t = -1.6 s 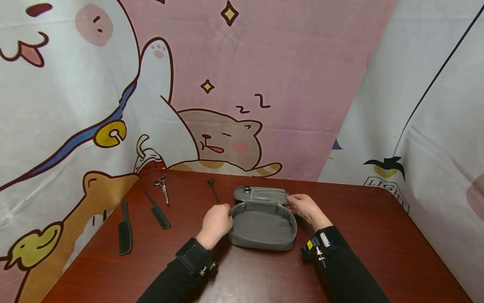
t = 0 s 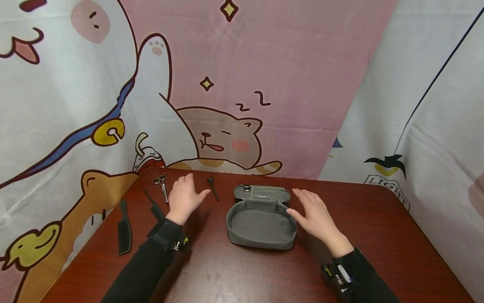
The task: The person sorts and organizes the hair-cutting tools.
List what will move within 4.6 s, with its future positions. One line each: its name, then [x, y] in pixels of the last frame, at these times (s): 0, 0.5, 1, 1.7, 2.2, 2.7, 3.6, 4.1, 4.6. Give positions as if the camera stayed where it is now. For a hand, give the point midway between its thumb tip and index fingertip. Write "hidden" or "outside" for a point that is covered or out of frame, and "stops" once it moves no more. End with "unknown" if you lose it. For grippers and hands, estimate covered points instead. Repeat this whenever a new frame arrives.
silver hair-cutting scissors: [163, 186] [163, 186] [163, 186] [163, 186] [163, 186] [165, 179] [171, 185] [176, 184] [188, 175]
left hand: [201, 185] [187, 182] [175, 183] [168, 187] [169, 190] [166, 192] [170, 197] [179, 192] [192, 186]
right hand: [294, 201] [291, 206] [284, 214] [273, 223] [266, 229] [265, 235] [253, 228] [250, 224] [250, 214]

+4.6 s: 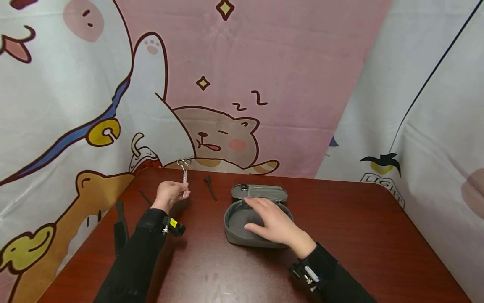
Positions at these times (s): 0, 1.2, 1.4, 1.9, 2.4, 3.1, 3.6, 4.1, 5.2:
silver hair-cutting scissors: [185, 175] [228, 181] [233, 184] [243, 189] [246, 191] [250, 192] [250, 200] [248, 205] [247, 215]
left hand: [189, 186] [231, 198] [236, 202] [244, 209] [248, 211] [250, 212] [241, 203] [235, 198] [239, 213]
right hand: [247, 214] [251, 188] [250, 189] [248, 188] [246, 193] [251, 192] [252, 200] [251, 210] [250, 218]

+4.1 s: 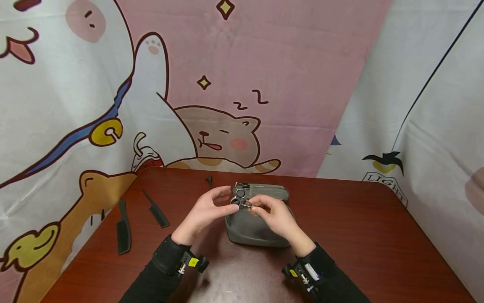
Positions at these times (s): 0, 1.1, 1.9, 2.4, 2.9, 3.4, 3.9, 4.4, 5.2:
silver hair-cutting scissors: [249, 204] [248, 213] [247, 215] [246, 214] [238, 212] [232, 210] [225, 205] stops
left hand: [236, 197] [240, 211] [240, 212] [237, 212] [226, 210] [218, 208] [211, 205] stops
right hand: [252, 209] [251, 217] [251, 218] [255, 206] [272, 194] [286, 187] [293, 185] [293, 188] [288, 194]

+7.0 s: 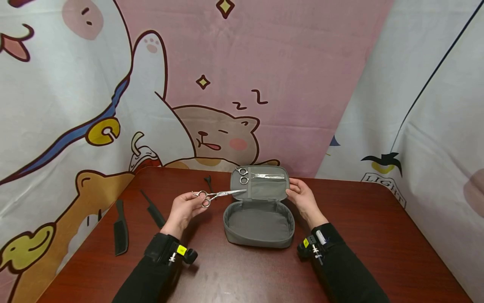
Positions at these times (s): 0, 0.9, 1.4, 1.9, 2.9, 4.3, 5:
silver hair-cutting scissors: [219, 194] [228, 192] [236, 192] [240, 192] [249, 193] [255, 192] [255, 193]
left hand: [207, 197] [215, 195] [224, 194] [228, 193] [237, 193] [239, 188] [233, 196]

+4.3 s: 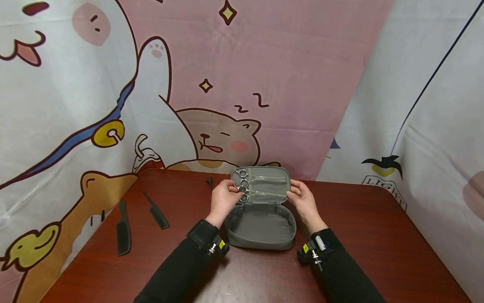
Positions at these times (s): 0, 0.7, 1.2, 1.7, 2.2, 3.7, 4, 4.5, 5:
left hand: [241, 189] [234, 197] [233, 208] [234, 217] stops
right hand: [291, 187] [291, 187] [291, 187] [291, 188] [291, 188] [290, 193] [290, 195] stops

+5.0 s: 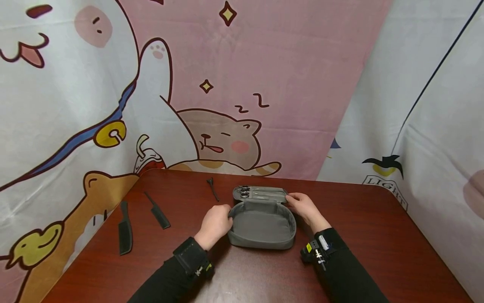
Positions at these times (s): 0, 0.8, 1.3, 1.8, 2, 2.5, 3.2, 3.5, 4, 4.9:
left hand: [233, 219] [232, 213] [217, 204] [195, 199] [186, 199] [168, 203] [141, 207] [134, 208] [124, 210] [115, 215]
right hand: [290, 197] [292, 195] [285, 198] [279, 204] [277, 207] [270, 212] [262, 223] [259, 227] [254, 233] [240, 234]

